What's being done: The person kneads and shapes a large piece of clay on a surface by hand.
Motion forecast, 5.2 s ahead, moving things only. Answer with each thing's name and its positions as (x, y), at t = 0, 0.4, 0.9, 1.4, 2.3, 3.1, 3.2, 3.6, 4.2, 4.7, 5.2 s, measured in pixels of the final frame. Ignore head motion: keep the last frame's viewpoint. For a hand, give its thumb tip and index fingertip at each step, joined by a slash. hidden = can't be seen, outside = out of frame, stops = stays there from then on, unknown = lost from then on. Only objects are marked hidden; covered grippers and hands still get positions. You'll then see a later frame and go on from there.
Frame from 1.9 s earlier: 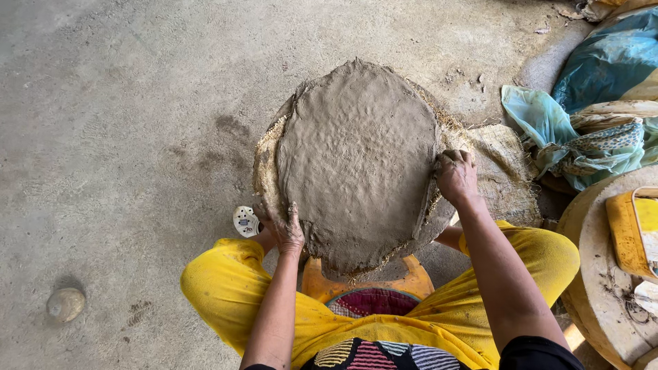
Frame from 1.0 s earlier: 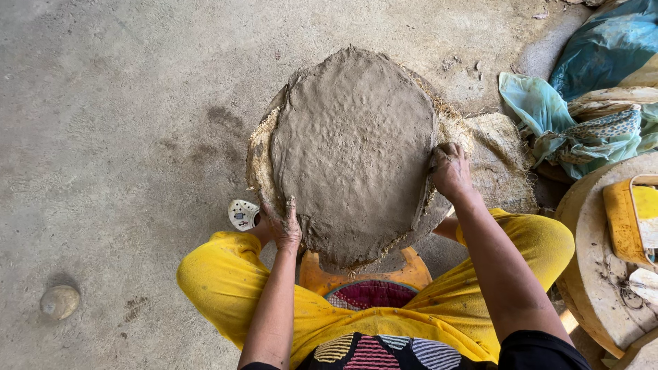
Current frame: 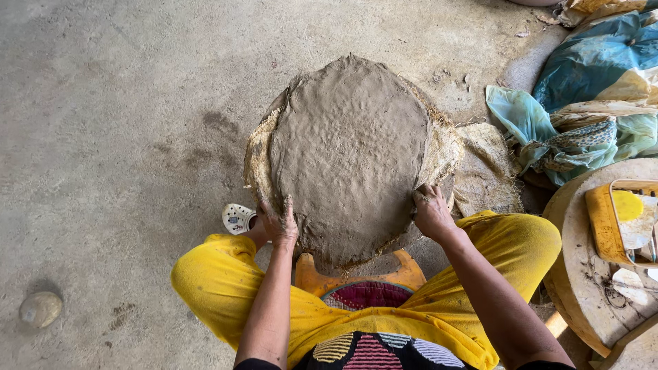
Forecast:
frayed woven sack mat: (258, 161) (258, 161) (258, 161) (258, 161) (257, 163) (255, 168) (255, 167) (255, 169) (261, 179) (260, 181) (264, 197)
small lump of clay: hidden hidden hidden hidden hidden hidden hidden hidden (419, 233) (413, 205) (426, 220)
left hand: (291, 201)/(261, 198) (292, 198)/(261, 197) (293, 201)/(263, 197) (290, 200)/(256, 179) (265, 210)/(259, 188) (286, 219)/(269, 212) (287, 222)/(270, 214) (292, 224)/(275, 216) (297, 233)/(280, 220) (291, 220)/(276, 202) (346, 242)/(325, 202)
right hand: (421, 212)/(416, 192) (421, 223)/(411, 205) (411, 244)/(397, 226) (401, 235)/(394, 223) (429, 173)/(422, 161) (414, 209)/(409, 203) (413, 221)/(407, 202) (405, 246)/(400, 227) (401, 250)/(399, 241) (391, 235)/(397, 203) (427, 237)/(427, 220)

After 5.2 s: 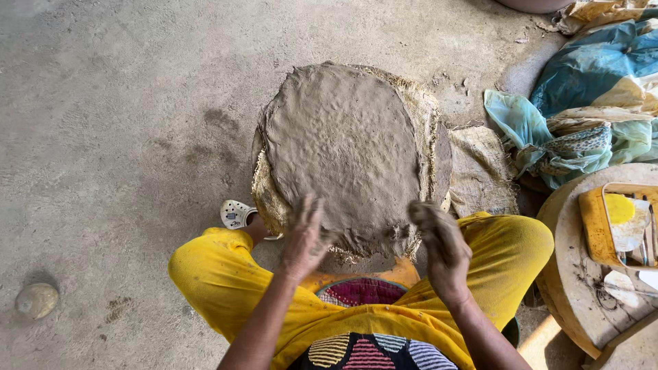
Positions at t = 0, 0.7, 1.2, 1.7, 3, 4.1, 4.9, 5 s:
large flat clay slab: (341, 157) (344, 153) (351, 154) (347, 171) (341, 170) stops
frayed woven sack mat: (266, 192) (293, 216) (359, 240) (393, 230) (376, 177) stops
small lump of clay: (424, 216) (412, 111) stops
left hand: (345, 238)/(325, 198) (341, 276)/(334, 243) (339, 218)/(338, 196) (338, 192)/(341, 162) (348, 214)/(364, 193) (364, 222)/(362, 192) stops
right hand: (425, 232)/(425, 215) (429, 229)/(443, 217) (435, 223)/(440, 218) (442, 197)/(450, 187) (446, 151)/(434, 130) (439, 182)/(433, 165) (414, 226)/(415, 211) (409, 228)/(408, 217)

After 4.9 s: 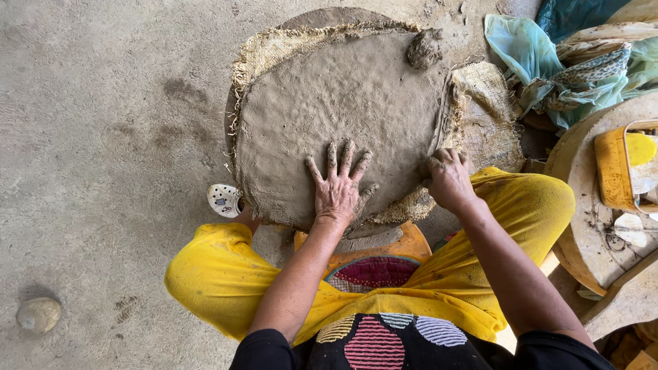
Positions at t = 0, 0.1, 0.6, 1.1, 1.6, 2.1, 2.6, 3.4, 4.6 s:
left hand: (377, 186)/(368, 152) (377, 187)/(369, 153) (371, 192)/(363, 156) (377, 186)/(369, 148) (343, 194)/(334, 159) (344, 189)/(335, 157) (347, 187)/(336, 151) (344, 187)/(338, 149) (334, 184)/(334, 152)
right hand: (426, 182)/(427, 165) (422, 186)/(420, 174) (468, 58)/outside (450, 66)/(461, 66) (447, 100)/(440, 96) (442, 130)/(433, 120) (426, 159)/(422, 150) (416, 197)/(409, 203) (414, 190)/(414, 192)

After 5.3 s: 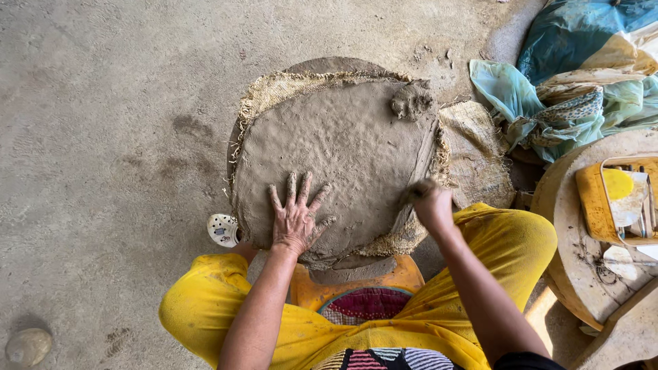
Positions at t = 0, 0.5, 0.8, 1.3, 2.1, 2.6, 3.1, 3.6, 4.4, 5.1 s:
large flat clay slab: (331, 166) (337, 172) (330, 169) (336, 158) (334, 163) (344, 181) (338, 151) (329, 162) (334, 157) (333, 153)
frayed woven sack mat: (401, 237) (390, 252) (379, 253) (358, 258) (265, 229) (426, 138) (433, 133) (422, 136) (430, 133) (429, 141)
round pottery turntable: (332, 162) (341, 169) (336, 167) (346, 164) (342, 167) (348, 185) (341, 159) (332, 172) (336, 168) (336, 163)
small lump of clay: (410, 103) (410, 103) (410, 103) (438, 169) (347, 252) stops
left hand: (333, 221)/(327, 189) (321, 211)/(306, 168) (362, 214)/(347, 174) (346, 209)/(346, 181) (347, 207)/(339, 169) (296, 190)/(265, 167) (260, 217)/(241, 214) (251, 215)/(240, 213) (240, 229)/(250, 215) (246, 219)/(244, 212)
right hand: (409, 194)/(404, 193) (411, 247)/(407, 236) (462, 166)/(455, 150) (440, 184)/(434, 177) (422, 172)/(426, 159) (430, 148)/(442, 140) (426, 171)/(425, 165) (420, 169)/(410, 155) (421, 177)/(411, 165) (413, 198)/(401, 184)

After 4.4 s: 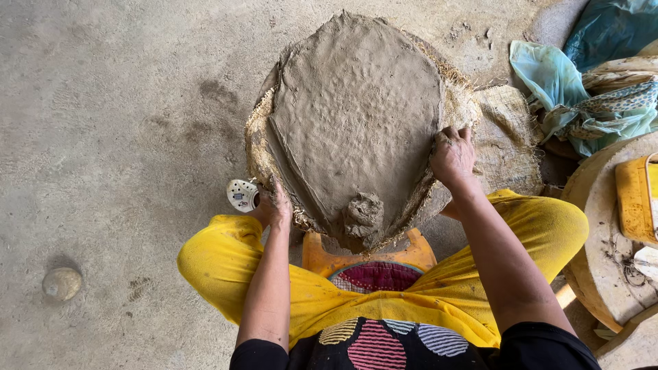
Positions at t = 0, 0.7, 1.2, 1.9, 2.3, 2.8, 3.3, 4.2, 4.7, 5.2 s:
large flat clay slab: (357, 125) (356, 121) (354, 123) (355, 120) (356, 115) (360, 113) (361, 115) (347, 116) (352, 118) (353, 118)
frayed woven sack mat: (460, 108) (457, 116) (453, 120) (454, 118) (453, 118) (456, 114) (457, 111) (447, 82) (449, 74) (447, 75)
round pottery turntable: (358, 138) (359, 133) (359, 134) (359, 133) (360, 129) (364, 128) (366, 127) (356, 123) stops
small lump of clay: (363, 216) (363, 216) (363, 216) (363, 216) (363, 216) (363, 216) (375, 199) (386, 191) stops
left hand: (259, 192)/(270, 179) (266, 183)/(264, 176) (278, 176)/(262, 175) (280, 175)/(261, 177) (283, 175)/(268, 182) (281, 174)/(267, 175) (267, 181)/(274, 162) (274, 192)/(277, 182) (277, 200)/(283, 189) (279, 204)/(287, 192)
right hand: (445, 150)/(436, 138) (434, 171)/(423, 157) (423, 189)/(416, 171) (408, 215)/(405, 191) (408, 222)/(402, 199) (390, 257)/(387, 241) (380, 215)/(374, 189) (439, 134)/(435, 117) (440, 111)/(436, 101) (442, 114)/(434, 102)

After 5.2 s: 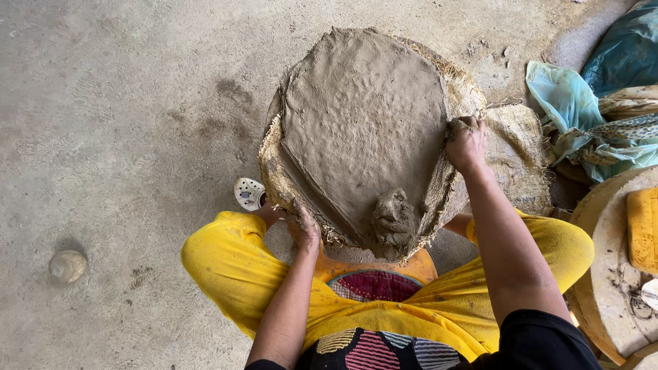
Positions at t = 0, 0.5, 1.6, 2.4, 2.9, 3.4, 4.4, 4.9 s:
large flat clay slab: (365, 136) (362, 128) (361, 134) (361, 132) (360, 130) (357, 125) (363, 128) (365, 132)
frayed woven sack mat: (465, 99) (463, 105) (461, 124) (462, 125) (464, 121) (458, 115) (463, 124) (465, 122)
small lump of clay: (393, 218) (393, 218) (393, 218) (393, 218) (393, 218) (397, 218) (394, 204) (426, 289)
left hand: (284, 215)/(294, 203) (285, 212)/(296, 200) (294, 198)/(285, 200) (297, 198)/(285, 200) (281, 208)/(283, 192) (283, 206)/(289, 196) (281, 201)/(299, 190) (292, 213)/(299, 199)
right hand: (457, 139)/(449, 125) (449, 164)/(438, 148) (429, 244)/(423, 219) (408, 252)/(416, 233) (404, 268)/(407, 267) (396, 239)/(408, 198) (386, 230)/(380, 210) (414, 305)/(409, 299)

